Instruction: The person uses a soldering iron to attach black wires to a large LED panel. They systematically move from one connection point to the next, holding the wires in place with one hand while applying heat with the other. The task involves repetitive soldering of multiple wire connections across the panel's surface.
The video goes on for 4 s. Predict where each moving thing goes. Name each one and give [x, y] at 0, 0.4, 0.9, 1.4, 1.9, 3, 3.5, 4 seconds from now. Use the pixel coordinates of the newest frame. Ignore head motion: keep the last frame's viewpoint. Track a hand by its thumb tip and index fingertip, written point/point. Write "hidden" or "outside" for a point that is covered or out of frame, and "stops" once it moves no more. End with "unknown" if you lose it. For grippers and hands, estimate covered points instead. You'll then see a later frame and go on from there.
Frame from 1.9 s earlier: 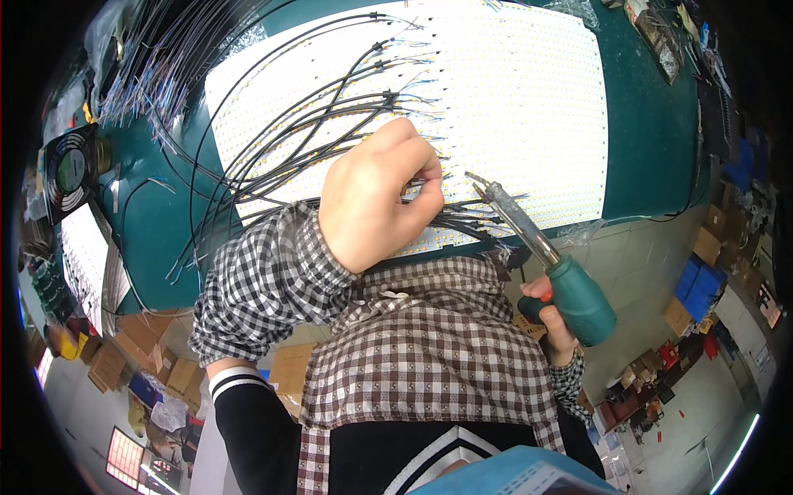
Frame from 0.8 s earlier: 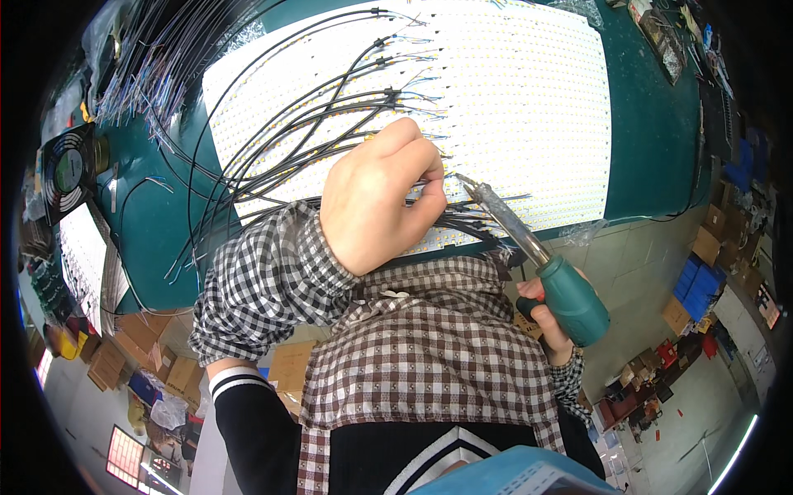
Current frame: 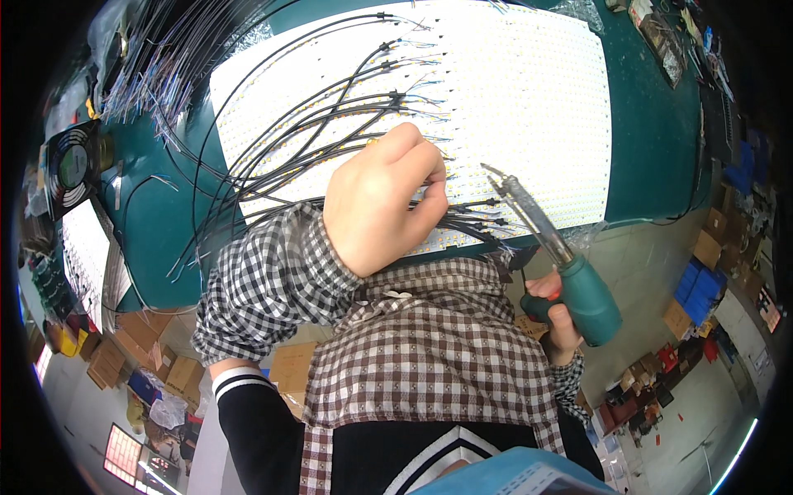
green soldering gun: [574, 270] [609, 259] [612, 263] [611, 263] [600, 268] [554, 283] [549, 281] [555, 281]
black cable with grommet: [306, 202] [314, 177] stops
black cable with grommet: hidden hidden [299, 211] [299, 205] [309, 201] [312, 199] [312, 199] hidden
left hand: [430, 185]/[432, 176] [431, 240]/[439, 226] [412, 232]/[426, 219] [424, 199]/[426, 192] [430, 192]/[427, 188] stops
right hand: [547, 310]/[548, 276] [594, 301]/[580, 252] [598, 302]/[585, 255] [597, 303]/[578, 263] [579, 316]/[569, 266] [524, 323]/[540, 280] [516, 320]/[539, 271] [527, 320]/[537, 281]

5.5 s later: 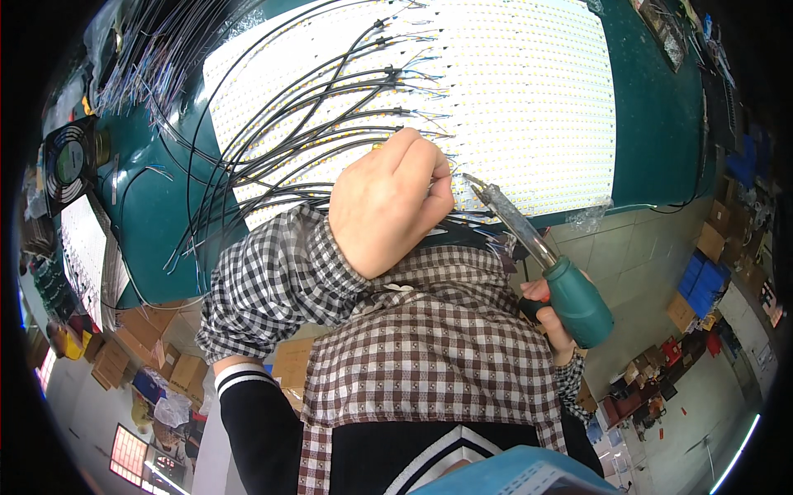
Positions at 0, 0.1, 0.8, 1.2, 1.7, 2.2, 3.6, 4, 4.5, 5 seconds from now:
green soldering gun: [559, 271] [559, 271] [556, 271] [553, 270] [566, 269] [596, 261] [564, 280] [555, 282] stops
right hand: [530, 312]/[542, 271] [530, 312]/[542, 271] [524, 313]/[543, 264] [525, 311]/[541, 265] [533, 311]/[539, 280] [576, 306]/[561, 266] [537, 319]/[543, 285] [527, 322]/[542, 278] [522, 323]/[542, 273] [520, 323]/[541, 272]

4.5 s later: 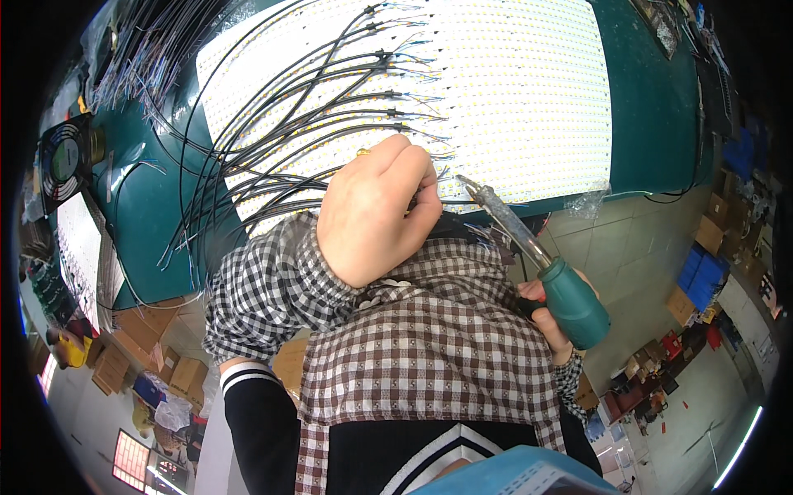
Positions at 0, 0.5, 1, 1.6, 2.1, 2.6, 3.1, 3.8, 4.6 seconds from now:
green soldering gun: [554, 272] [550, 271] [554, 272] [572, 264] [571, 264] [562, 268] [553, 269] [552, 267] [558, 270]
right hand: [522, 314]/[542, 263] [520, 314]/[540, 262] [522, 315]/[537, 267] [542, 306]/[546, 267] [543, 304]/[545, 269] [536, 308]/[539, 277] [524, 310]/[539, 265] [523, 309]/[539, 262] [529, 313]/[538, 270]

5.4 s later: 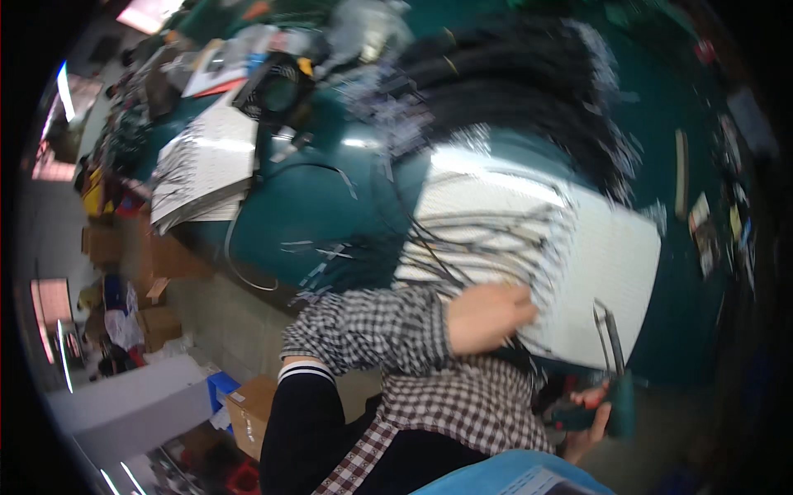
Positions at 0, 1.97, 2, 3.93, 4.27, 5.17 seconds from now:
green soldering gun: [619, 379] [608, 403] [607, 404] [556, 413] [556, 413] [573, 415]
right hand: [603, 409]/[601, 381] [589, 432]/[580, 405] [588, 433]/[579, 405] [525, 432]/[551, 407] [529, 435]/[548, 410] [545, 437]/[562, 410]

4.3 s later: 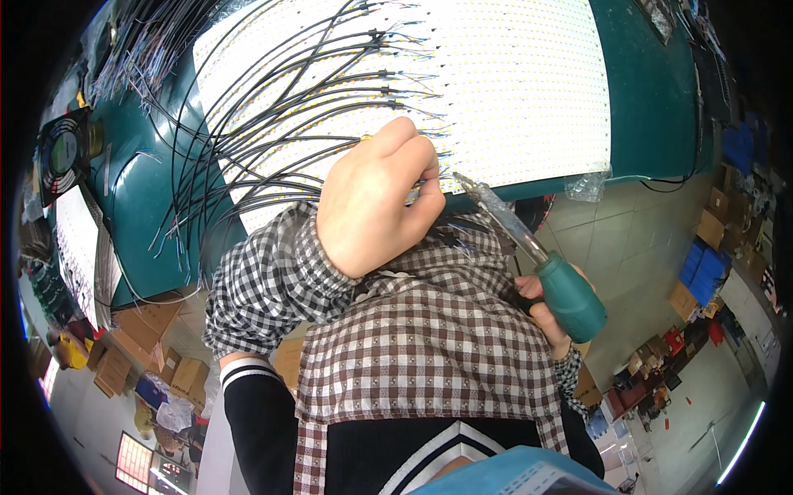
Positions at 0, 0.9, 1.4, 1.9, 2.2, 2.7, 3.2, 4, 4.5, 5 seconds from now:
green soldering gun: [549, 266] [573, 260] [569, 261] [558, 263] [557, 263] [552, 263] [560, 264] [587, 251] [602, 205] [615, 236]
right hand: [525, 311]/[537, 262] [548, 304]/[555, 254] [543, 304]/[546, 264] [528, 307]/[541, 263] [527, 308]/[542, 262] [523, 309]/[541, 256] [535, 307]/[543, 264] [570, 295]/[554, 261] [585, 242]/[580, 209] [595, 284]/[585, 238]

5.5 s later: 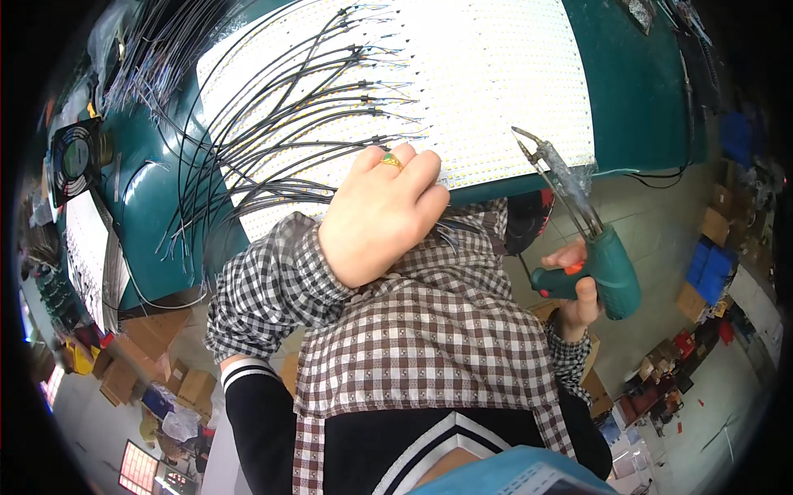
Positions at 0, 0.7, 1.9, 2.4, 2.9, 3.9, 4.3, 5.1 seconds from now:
green soldering gun: [600, 239] [597, 235] [553, 264] [541, 265] [535, 264] [546, 264] [550, 261] [536, 266]
left hand: [419, 211]/[425, 199] [406, 190]/[415, 181] [416, 191]/[414, 182] stops
right hand: [585, 282]/[564, 249] [578, 283]/[564, 240] [529, 306]/[532, 273] [516, 308]/[529, 262] [508, 306]/[525, 260] [519, 304]/[526, 269] [524, 302]/[528, 267] [508, 307]/[525, 260]

